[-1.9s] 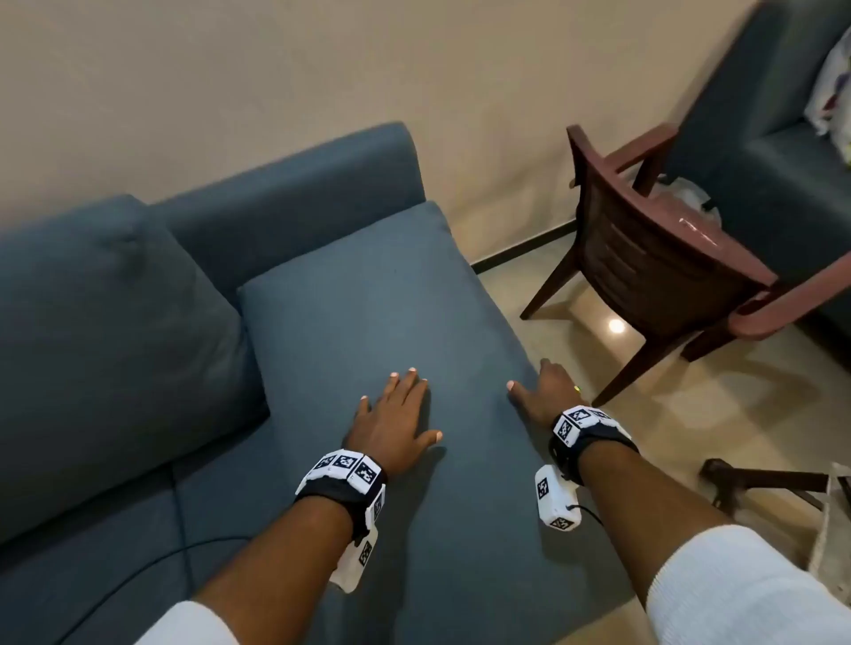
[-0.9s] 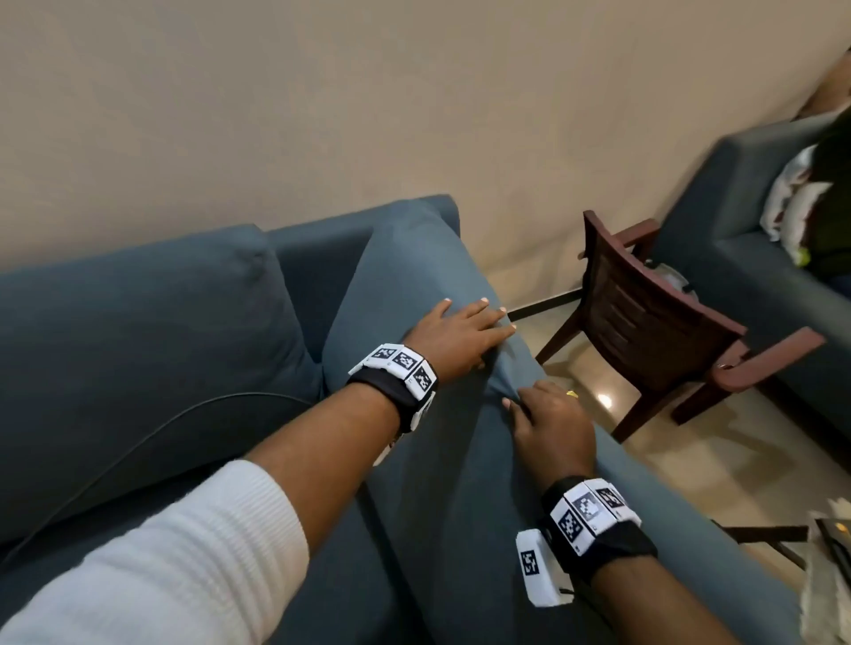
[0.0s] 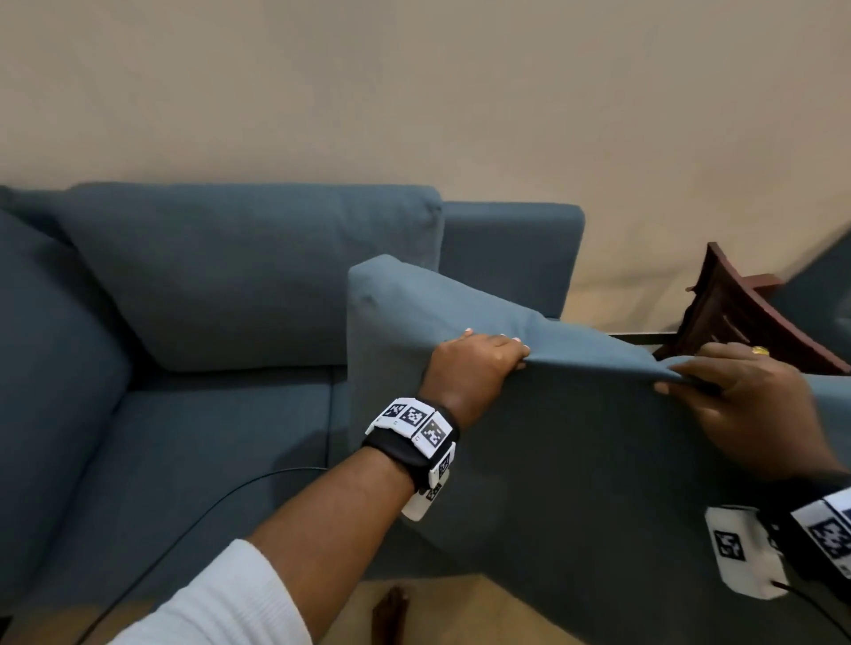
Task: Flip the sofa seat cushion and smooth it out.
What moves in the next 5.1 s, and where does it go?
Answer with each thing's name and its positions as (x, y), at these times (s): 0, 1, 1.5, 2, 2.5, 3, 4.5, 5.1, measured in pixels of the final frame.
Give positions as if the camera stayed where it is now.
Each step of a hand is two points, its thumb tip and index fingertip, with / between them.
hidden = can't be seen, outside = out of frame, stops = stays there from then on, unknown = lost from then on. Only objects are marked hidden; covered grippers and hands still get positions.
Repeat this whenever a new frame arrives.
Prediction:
blue-grey zippered sofa cushion: (585, 472) (285, 411) (291, 426) (306, 434) (291, 434) (256, 428) (253, 421) (278, 421)
left hand: (517, 356)/(518, 358) (210, 415)/(205, 376) (118, 403)/(101, 423) (69, 434)/(78, 471) (154, 416)/(116, 415) (141, 398)/(147, 384) (202, 374)/(195, 360) (282, 356)/(275, 340)
right hand: (673, 394)/(667, 379) (346, 417)/(350, 373) (422, 404)/(466, 408) (467, 387)/(474, 419) (265, 413)/(288, 377) (188, 394)/(211, 373) (210, 367)/(228, 356) (300, 350)/(317, 336)

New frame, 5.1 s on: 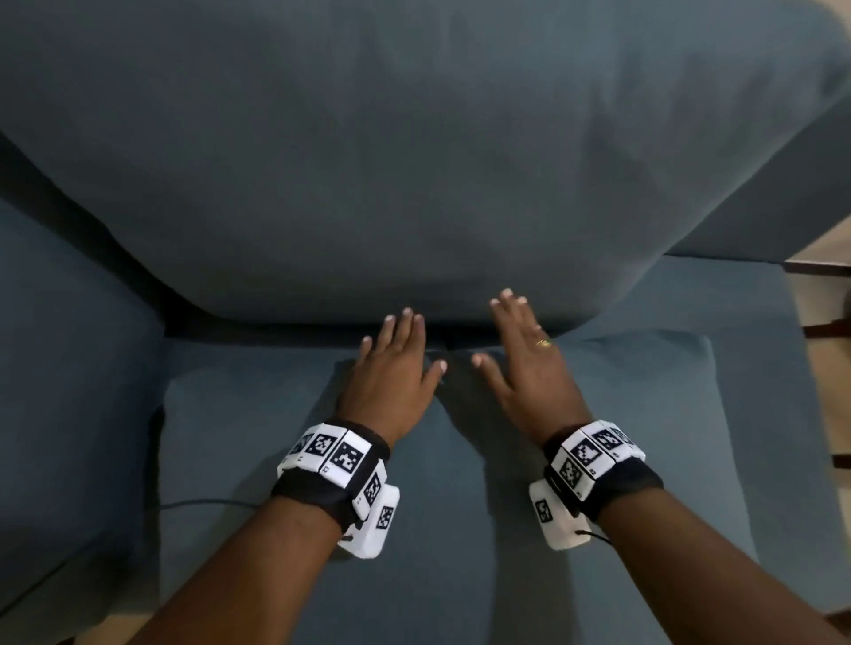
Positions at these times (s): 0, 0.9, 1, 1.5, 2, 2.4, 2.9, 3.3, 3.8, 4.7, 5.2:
blue-grey zippered sofa cushion: (452, 505) (501, 460) (514, 458) (547, 457) (527, 485) (500, 525) (478, 545) (456, 538) (390, 539) (414, 582) (459, 559)
left hand: (440, 370)/(416, 325) (630, 401)/(584, 345) (645, 420)/(605, 360) (676, 414)/(662, 359) (634, 458)/(627, 407) (554, 469)/(536, 413) (418, 482)/(405, 426) (289, 494)/(265, 442) (164, 523)/(139, 480) (260, 574)/(216, 523) (420, 542)/(401, 483)
right hand: (474, 369)/(486, 324) (641, 358)/(637, 324) (660, 355)/(662, 321) (688, 390)/(698, 349) (673, 429)/(676, 379) (585, 454)/(599, 396) (455, 483)/(463, 419) (337, 484)/(357, 416) (193, 524)/(185, 454) (301, 578)/(285, 512) (443, 538)/(450, 473)

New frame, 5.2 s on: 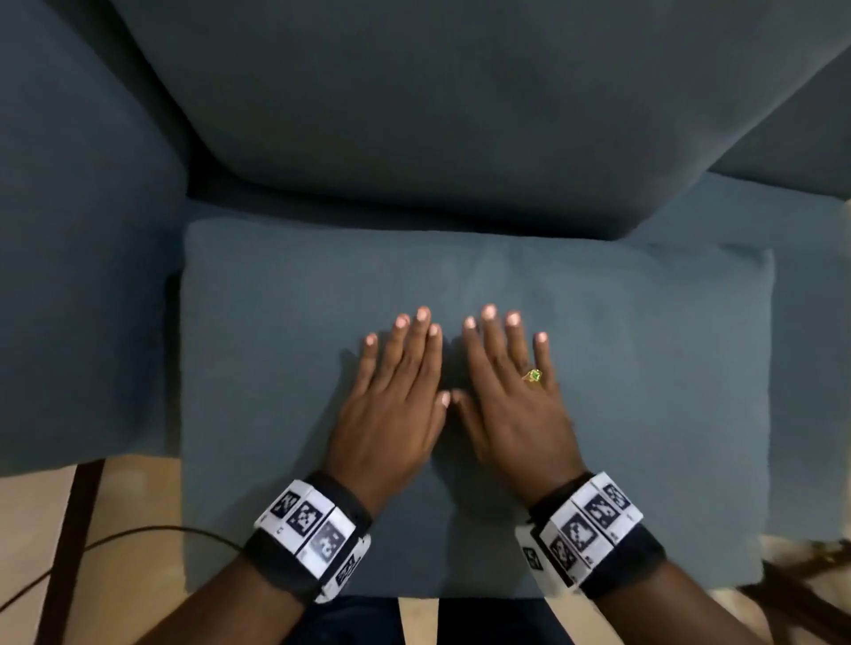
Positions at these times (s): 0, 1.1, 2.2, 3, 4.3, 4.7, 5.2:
blue-grey zippered sofa cushion: (476, 412) (559, 380) (557, 419) (492, 451) (450, 462) (483, 410) (533, 398)
left hand: (438, 395)/(425, 338) (692, 411)/(696, 352) (648, 504)/(663, 440) (444, 499)/(434, 450) (335, 440)/(287, 383) (389, 336)/(375, 292) (376, 248)/(364, 252)
right hand: (462, 392)/(476, 333) (727, 379)/(755, 335) (699, 471)/(733, 423) (460, 501)/(484, 444) (380, 446)/(375, 385) (524, 315)/(538, 269) (587, 208)/(589, 219)

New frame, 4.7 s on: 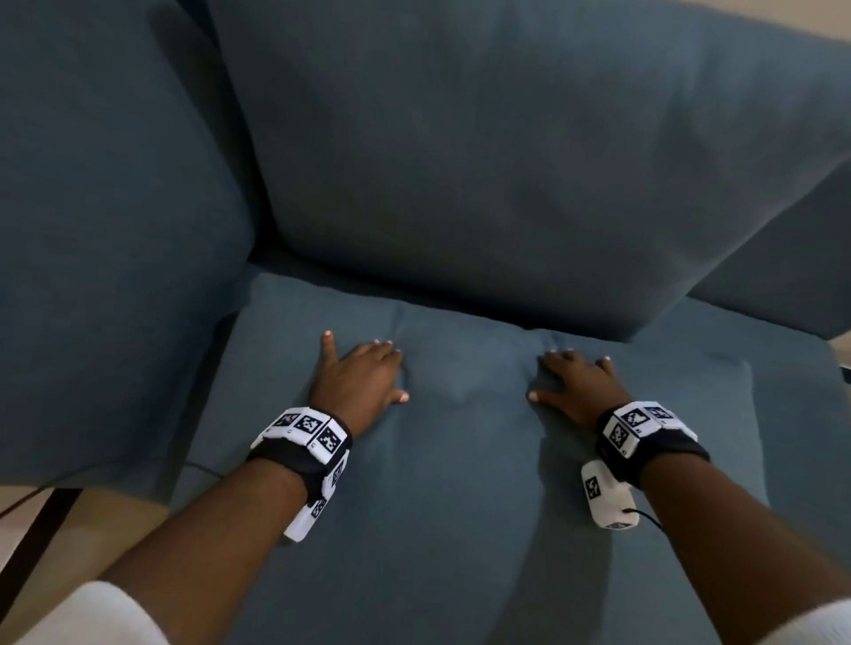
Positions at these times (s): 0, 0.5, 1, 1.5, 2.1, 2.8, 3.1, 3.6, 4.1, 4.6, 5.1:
blue-grey zippered sofa cushion: (485, 479) (536, 452) (476, 415) (350, 419) (395, 413) (463, 421) (478, 419) (520, 417) (574, 461) (583, 465) (565, 457)
left hand: (404, 391)/(397, 350) (411, 300)/(401, 301) (340, 371)/(344, 330) (192, 494)/(144, 465) (251, 507)/(198, 473) (356, 534)/(320, 491) (401, 560)/(388, 508) (492, 600)/(509, 536) (588, 637)/(650, 615) (645, 638)/(711, 615) (609, 629)/(678, 623)
right hand: (530, 389)/(544, 352) (587, 293)/(588, 304) (484, 370)/(497, 323) (248, 545)/(192, 515) (318, 555)/(271, 529) (425, 582)/(388, 552) (471, 583)/(443, 554) (533, 595)/(542, 558) (656, 622)/(737, 622) (712, 632)/(777, 624) (656, 621)/(737, 624)

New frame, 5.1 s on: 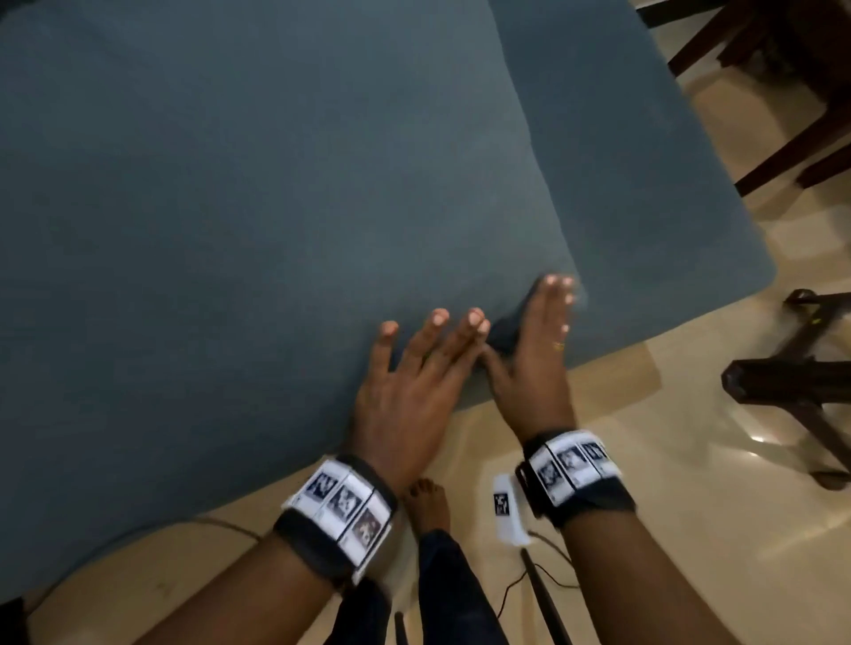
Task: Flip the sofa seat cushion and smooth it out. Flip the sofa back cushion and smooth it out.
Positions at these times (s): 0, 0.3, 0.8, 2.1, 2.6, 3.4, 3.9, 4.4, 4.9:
blue-grey zippered sofa cushion: (273, 239) (231, 243) (171, 254) outside hidden hidden hidden outside outside
left hand: (440, 375)/(472, 320) (356, 453)/(382, 383) (133, 505)/(181, 493) outside unknown
right hand: (486, 336)/(554, 282) (404, 446)/(426, 360) (355, 397)/(341, 427) outside unknown

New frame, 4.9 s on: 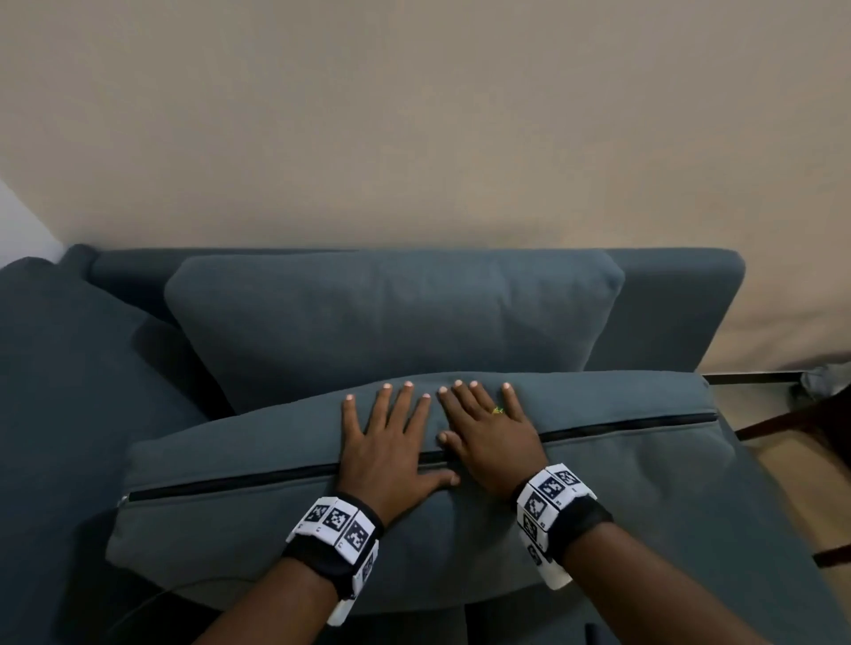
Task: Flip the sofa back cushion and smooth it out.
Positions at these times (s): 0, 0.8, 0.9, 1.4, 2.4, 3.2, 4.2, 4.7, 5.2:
blue-grey zippered sofa cushion: (425, 485) (486, 467) (488, 465) (488, 472) (420, 490) (427, 515) (366, 532) (410, 522) (425, 501)
left hand: (456, 472)/(414, 397) (615, 477)/(576, 376) (628, 483)/(600, 382) (627, 477)/(603, 382) (429, 455)/(416, 392) (274, 510)/(267, 427) (80, 485)/(123, 454) (126, 492)/(102, 484) (104, 545)/(129, 543)
right hand: (444, 422)/(442, 378) (635, 386)/(650, 351) (658, 383)/(669, 352) (682, 392)/(687, 363) (545, 381)/(557, 354) (347, 456)/(374, 391) (85, 519)/(99, 442) (391, 493)/(394, 437) (678, 455)/(731, 446)

